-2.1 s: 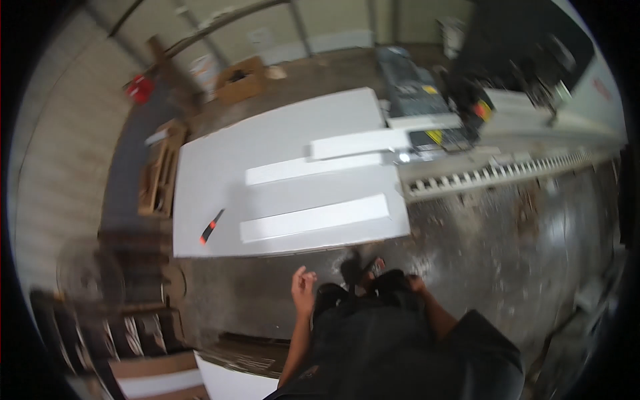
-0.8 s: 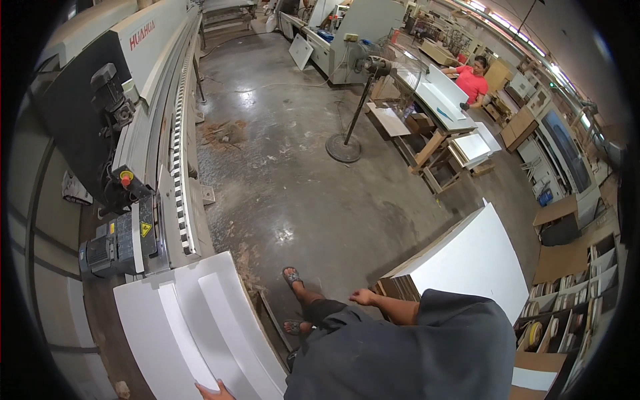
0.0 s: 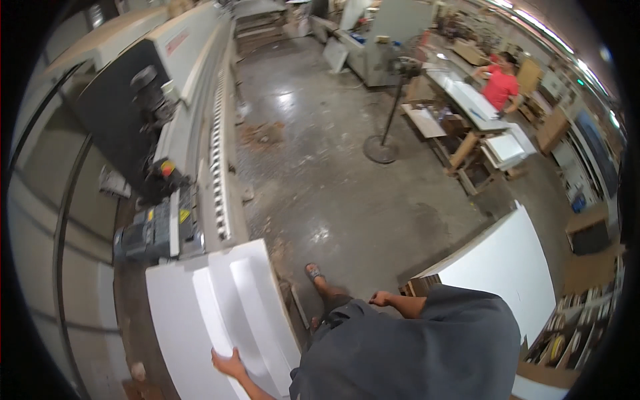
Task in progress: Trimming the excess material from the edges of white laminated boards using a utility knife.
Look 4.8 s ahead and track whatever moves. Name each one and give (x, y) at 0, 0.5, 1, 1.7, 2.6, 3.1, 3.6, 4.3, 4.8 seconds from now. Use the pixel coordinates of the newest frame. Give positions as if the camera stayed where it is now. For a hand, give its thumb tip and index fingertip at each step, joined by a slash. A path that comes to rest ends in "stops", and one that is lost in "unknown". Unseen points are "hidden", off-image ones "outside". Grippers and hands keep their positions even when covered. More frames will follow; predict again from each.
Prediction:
white laminated board strip: (215, 325) (236, 326) (251, 311) (248, 320) (254, 309) stops
white laminated board strip: hidden hidden (189, 274) (189, 274) (189, 274) (189, 274) (201, 274) (254, 291) (258, 286)
left hand: (236, 351)/(213, 349) (267, 358)/(242, 363) (283, 355)/(255, 358) (291, 361)/(260, 358) (282, 337)/(255, 337) (220, 299)/(191, 300) (227, 311)/(207, 314) (288, 368)/(260, 369) (282, 368)/(253, 363)
right hand: (367, 301)/(371, 300) (335, 276)/(338, 274) (249, 295)/(247, 295) (241, 296)/(239, 293) (287, 331)/(272, 318) (294, 330)/(282, 318) (289, 319)/(281, 306) (265, 233)/(264, 235) (271, 232)/(274, 240)

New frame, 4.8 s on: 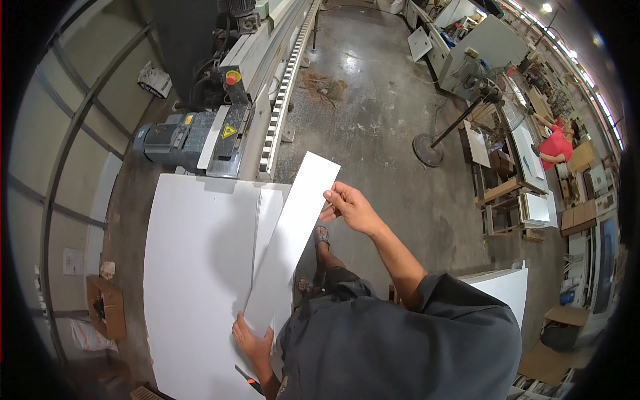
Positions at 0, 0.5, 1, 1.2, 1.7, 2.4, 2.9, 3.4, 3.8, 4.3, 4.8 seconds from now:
white laminated board strip: hidden hidden hidden hidden hidden hidden (290, 281) (255, 273) (252, 287) (255, 283) (248, 289)
white laminated board strip: (266, 230) (266, 230) (266, 230) hidden hidden hidden hidden hidden (256, 291) (261, 287) (256, 292)
white laminated board strip: (287, 240) (283, 260) (271, 265) (266, 266) (262, 266) (270, 268) (290, 290) (261, 276) (256, 288) (258, 285) (251, 290)
left hand: (268, 329)/(241, 315) (277, 338)/(252, 324) (280, 329)/(251, 327) (275, 333)/(249, 331) (262, 342)/(243, 347) (259, 331)/(237, 334) (244, 336)/(224, 332) (245, 345)/(223, 343) (248, 351)/(231, 352) (241, 358)/(232, 352) (268, 317)/(233, 313)
right hand: (327, 190)/(324, 198) (320, 210)/(312, 208) (272, 278)/(278, 284) (263, 287)/(272, 287) (263, 210)/(271, 187) (273, 221)/(279, 201) (338, 247)/(340, 236) (299, 225)/(289, 196) (292, 232)/(280, 206) (286, 227)/(280, 203) (271, 281)/(244, 250)

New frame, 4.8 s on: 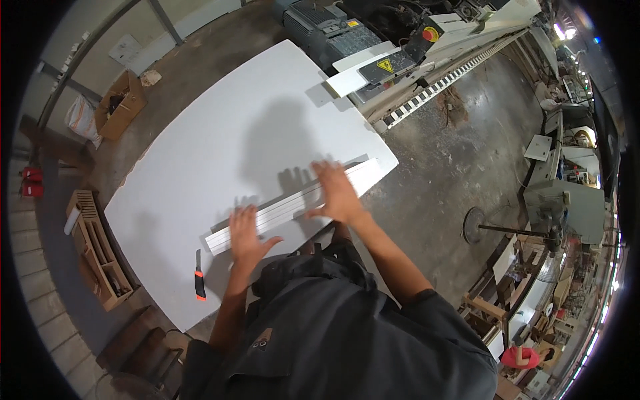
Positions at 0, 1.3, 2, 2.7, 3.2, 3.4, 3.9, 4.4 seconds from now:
white laminated board strip: (289, 200) (307, 192) (340, 191) (340, 191) (306, 202) (300, 205) (299, 205) (288, 209)
white laminated board strip: (291, 204) (308, 196) (341, 195) (341, 195) (307, 206) (302, 209) (301, 209) (290, 212)
white laminated board strip: (293, 208) (311, 199) (341, 200) (341, 200) (308, 210) (303, 213) (302, 212) (292, 216)
white laminated board strip: (291, 203) (307, 194) (340, 193) (340, 193) (305, 202) (300, 204) (299, 204) (288, 207)
white laminated board strip: (346, 82) (346, 82) (333, 107) (298, 184) (297, 193) (293, 194) (293, 195) (285, 199)
left hand: (278, 236)/(252, 207) (291, 214)/(274, 192) (277, 137)/(265, 137) (218, 214)/(215, 223) (217, 238)/(211, 231) (224, 242)/(212, 230) (224, 242)/(215, 231) (230, 244)/(198, 229)
right hand: (314, 211)/(320, 165) (307, 217)/(305, 191) (303, 216)/(305, 190) (300, 217)/(296, 179) (362, 188)/(366, 150) (362, 189)/(370, 148) (364, 188)/(373, 151) (365, 187)/(375, 146)

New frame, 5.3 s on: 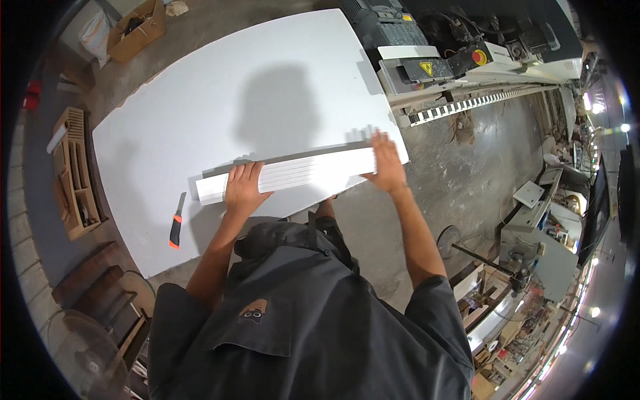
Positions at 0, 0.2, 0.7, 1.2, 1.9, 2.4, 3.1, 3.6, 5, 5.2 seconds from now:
white laminated board strip: hidden hidden hidden hidden (436, 77) (436, 77) (388, 86) (315, 128) (289, 158) (291, 158)
left hand: (272, 190)/(262, 161) (271, 190)/(262, 161) (270, 189)/(265, 163) (267, 191)/(262, 163) (267, 190)/(261, 163) (318, 143)/(306, 115) (319, 105)/(317, 76) (237, 133)/(229, 134) (207, 186)/(196, 177) (199, 203)/(188, 199)
right hand: (365, 173)/(379, 134) (390, 180)/(410, 140) (290, 187)/(292, 153) (291, 180)/(291, 157) (289, 180)/(290, 158) (290, 180)/(290, 159) (287, 176)/(289, 159) (286, 179)/(288, 155) (365, 176)/(393, 135) (303, 192)/(304, 132)

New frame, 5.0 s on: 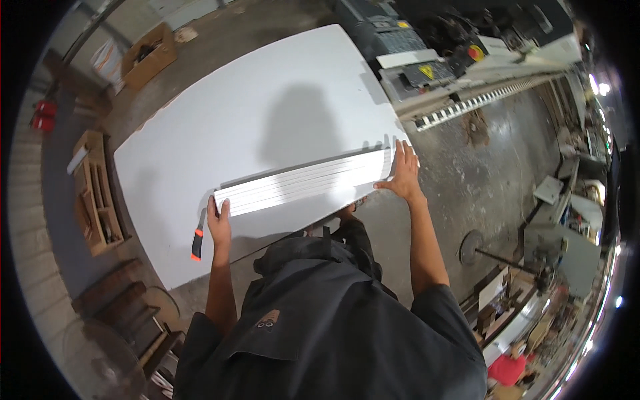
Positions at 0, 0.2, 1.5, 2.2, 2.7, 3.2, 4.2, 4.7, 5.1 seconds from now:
white laminated board strip: (303, 181) (305, 183) (256, 264) (150, 368) (163, 369) (198, 385) (241, 376) (252, 371) (254, 370)
left hand: (226, 201)/(215, 194) (219, 218)/(208, 214) (297, 296)/(278, 292) (249, 342)/(224, 331) (214, 370)/(212, 364) (221, 392)/(226, 380) (213, 363)/(217, 356) (226, 350)/(229, 344) (230, 353)/(233, 349)
right hand: (376, 185)/(400, 142) (316, 203)/(313, 146) (285, 265)/(250, 248) (182, 386)/(155, 364) (159, 375)/(157, 368) (192, 383)/(196, 378) (246, 383)/(247, 375) (259, 380)/(258, 376) (260, 377)/(257, 373)

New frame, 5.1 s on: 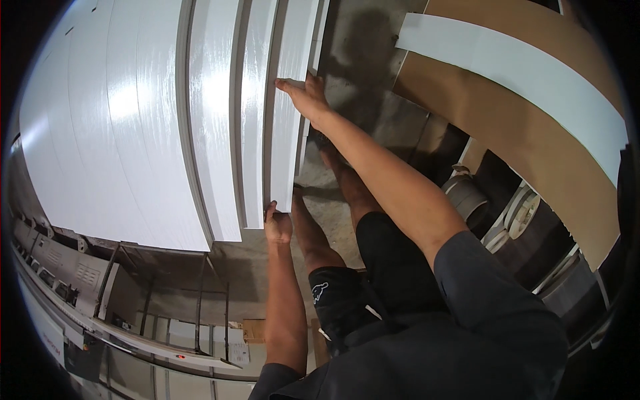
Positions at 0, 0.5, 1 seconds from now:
left hand: (277, 201)/(273, 191) (275, 196)/(274, 191) (297, 229)/(290, 221)
right hand: (278, 83)/(303, 71) (277, 78)/(305, 68) (323, 147)/(339, 124)

